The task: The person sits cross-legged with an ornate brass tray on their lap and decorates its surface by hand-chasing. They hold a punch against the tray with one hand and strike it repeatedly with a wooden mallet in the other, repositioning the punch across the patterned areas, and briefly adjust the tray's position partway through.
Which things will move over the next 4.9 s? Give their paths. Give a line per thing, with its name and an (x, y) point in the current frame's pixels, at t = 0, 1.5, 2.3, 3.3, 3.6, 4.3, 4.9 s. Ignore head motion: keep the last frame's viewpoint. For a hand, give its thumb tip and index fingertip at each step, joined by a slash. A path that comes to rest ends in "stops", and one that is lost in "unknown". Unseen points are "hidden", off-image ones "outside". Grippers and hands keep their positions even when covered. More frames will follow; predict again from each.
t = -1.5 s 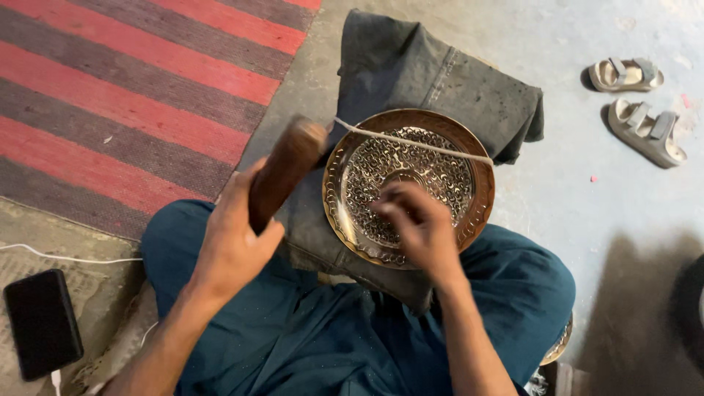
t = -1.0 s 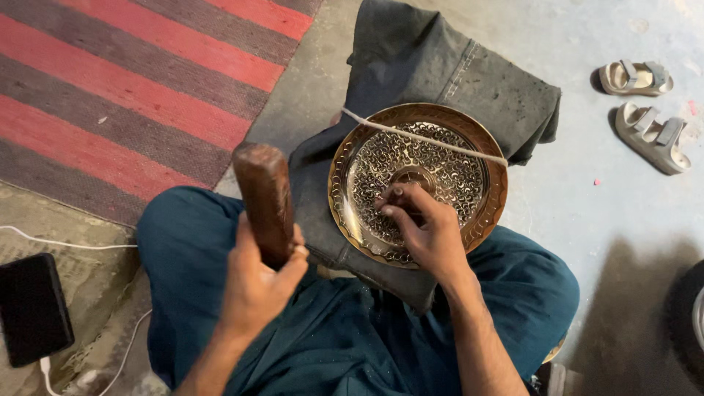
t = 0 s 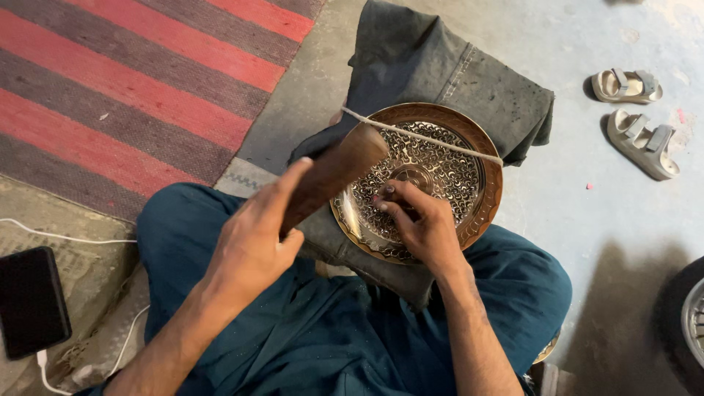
wooden mallet: (316, 185) (295, 200) (306, 183) (255, 194) (287, 188) (288, 206) (286, 201)
left hand: (296, 225)/(306, 159) (290, 213)/(304, 158) (289, 211)/(302, 158) (296, 236)/(273, 188) (305, 240)/(288, 192) (279, 223)/(294, 168) (280, 217)/(295, 164)
right hand: (384, 205)/(385, 187) (383, 207)/(383, 195) (385, 205)/(382, 187) (400, 197)/(398, 179) (380, 206)/(377, 187) stops

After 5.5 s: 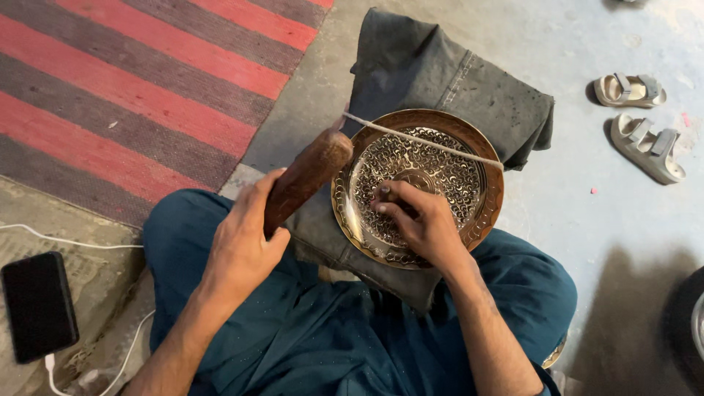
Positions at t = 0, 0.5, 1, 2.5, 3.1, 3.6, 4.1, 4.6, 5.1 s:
wooden mallet: (299, 187) (299, 195) (304, 182) (297, 218) (296, 214) (298, 204) (297, 212) (254, 218) (310, 192)
left hand: (283, 227)/(279, 167) (286, 219)/(299, 163) (286, 217)/(290, 160) (288, 242)/(294, 185) (289, 234)/(289, 180) (291, 232)/(288, 179) (292, 235)/(287, 178) (309, 252)/(294, 220) (285, 234)/(287, 175)

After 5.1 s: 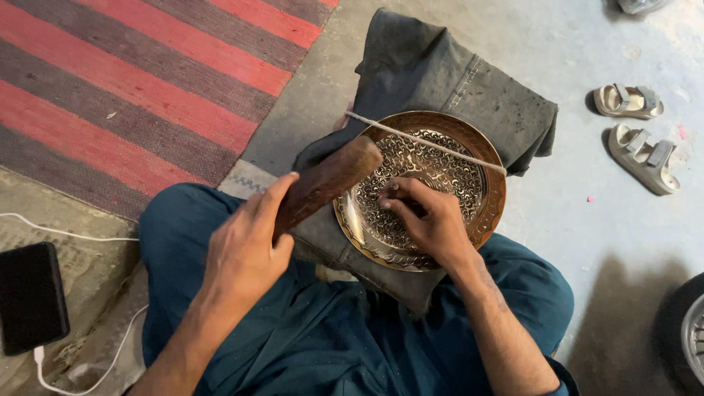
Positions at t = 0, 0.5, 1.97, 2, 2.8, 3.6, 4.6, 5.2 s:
wooden mallet: (311, 191) (300, 204) (301, 197) (300, 196) (303, 210) (310, 206) (315, 194) (316, 200)
left hand: (285, 233)/(289, 173) (294, 226)/(307, 164) (288, 207)/(305, 157) (288, 206)/(307, 158) (297, 252)/(287, 199) (298, 229)/(312, 170) (295, 234)/(296, 174) (290, 223)/(311, 173)
right hand: (386, 204)/(389, 183) (387, 205)/(390, 191) (389, 201)/(386, 185) (388, 201)/(386, 186) (395, 198)/(391, 180) (393, 204)/(391, 192) (394, 201)/(397, 184) (392, 209)/(387, 197)

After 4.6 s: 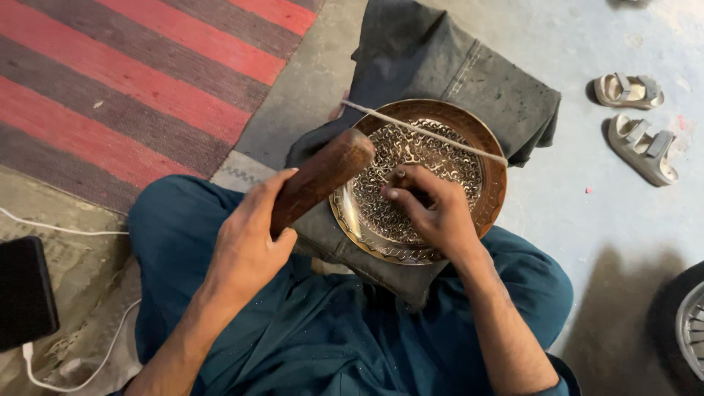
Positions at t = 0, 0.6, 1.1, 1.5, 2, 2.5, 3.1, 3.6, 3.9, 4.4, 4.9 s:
wooden mallet: (308, 186) (310, 192) (263, 224) (293, 269) (293, 273) (293, 263) (308, 212) (305, 217) (303, 216) (315, 202) (309, 209)
small metal punch: (398, 179) (387, 189) (444, 188) (409, 193) (403, 189) (389, 192) (385, 194) (387, 196) (388, 196) (399, 193) (398, 192)
left hand: (289, 227)/(288, 165) (283, 216)/(303, 164) (265, 274)/(251, 215) (290, 316)/(282, 259) (294, 314)/(284, 261) (297, 301)/(281, 254) (290, 256)/(283, 197) (293, 243)/(299, 187) (293, 239)/(295, 181) (299, 247)/(295, 186) (299, 231)/(315, 172)
right hand: (390, 193)/(393, 176) (388, 201)/(383, 189) (451, 190)/(449, 176) (406, 205)/(405, 189) (397, 203)/(394, 187) (387, 206)/(385, 189) (385, 209)/(382, 188) (386, 209)/(385, 192) (386, 209)/(383, 188) (394, 206)/(397, 188) (394, 205)/(396, 190)

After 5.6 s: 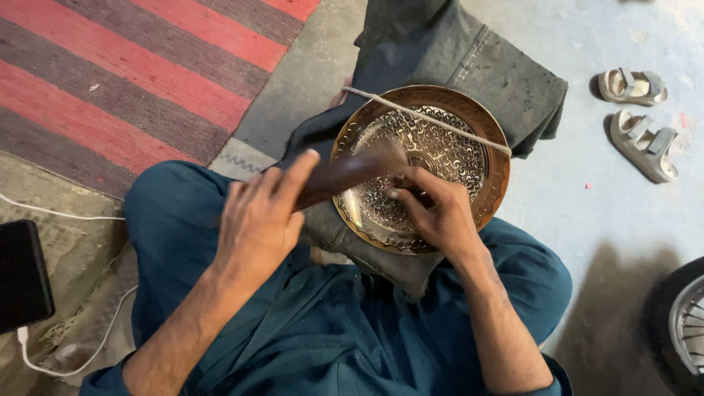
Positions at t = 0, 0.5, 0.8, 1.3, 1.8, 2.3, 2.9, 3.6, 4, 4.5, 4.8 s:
wooden mallet: (313, 185) (305, 190) (315, 178) (305, 183) (309, 173) (302, 174) (284, 282) (303, 274) stops
ornate brass tray: (420, 169) (420, 169) (420, 169) (420, 169) (420, 169) (420, 169) (420, 169) (420, 169) (422, 185) stops
left hand: (297, 208)/(311, 150) (296, 203)/(312, 150) (298, 201)/(308, 144) (295, 198)/(313, 146) (292, 196)/(302, 144) (283, 220)/(281, 166) (270, 292)/(271, 259) (301, 202)/(303, 180) (325, 202)/(318, 173) (328, 204)/(320, 189) (330, 200)/(320, 190)
right hand: (395, 194)/(395, 174) (393, 193)/(395, 179) (393, 194)/(395, 175) (392, 193)/(392, 178) (394, 192)/(393, 170) (416, 178)/(411, 168) (457, 271)/(456, 276) (451, 249)/(447, 254) (452, 251)/(446, 255) (459, 257)/(451, 260) (475, 286)/(464, 289)

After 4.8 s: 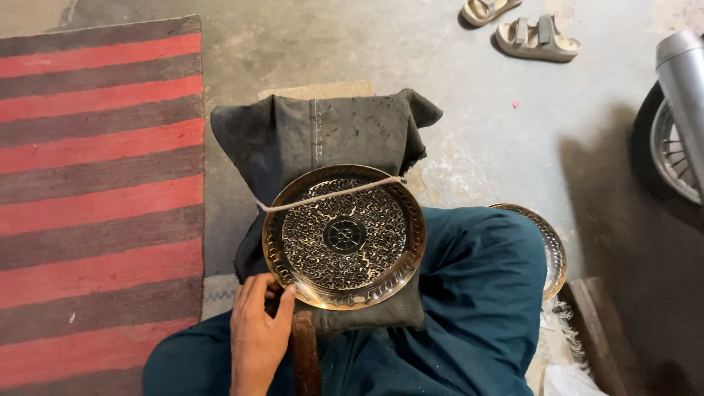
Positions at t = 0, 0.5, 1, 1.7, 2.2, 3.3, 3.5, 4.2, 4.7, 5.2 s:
wooden mallet: (306, 361) (306, 361) (306, 361) (306, 361) (306, 361) (234, 336) (248, 312) (239, 304) (235, 293) (213, 310)
small metal punch: hidden hidden hidden hidden (464, 204) (316, 235) (319, 234) (326, 235) (318, 239) (323, 243)
white cord: (331, 195) (336, 188) (335, 192) (334, 200) (309, 205) stops
left hand: (292, 288)/(279, 284) (268, 230)/(261, 225) (271, 241)/(264, 219) (268, 178)/(270, 198) (219, 304)/(222, 295) (288, 327)/(267, 315) (285, 337)/(258, 318) (256, 344)/(220, 299) (238, 336)/(212, 278) (230, 319)/(213, 261)
right hand: (457, 270)/(452, 276) (416, 190)/(407, 180) (420, 189)/(410, 185) (441, 184)/(432, 188) (461, 196)/(456, 190) (316, 250)/(306, 235) (319, 249)/(313, 236) stops

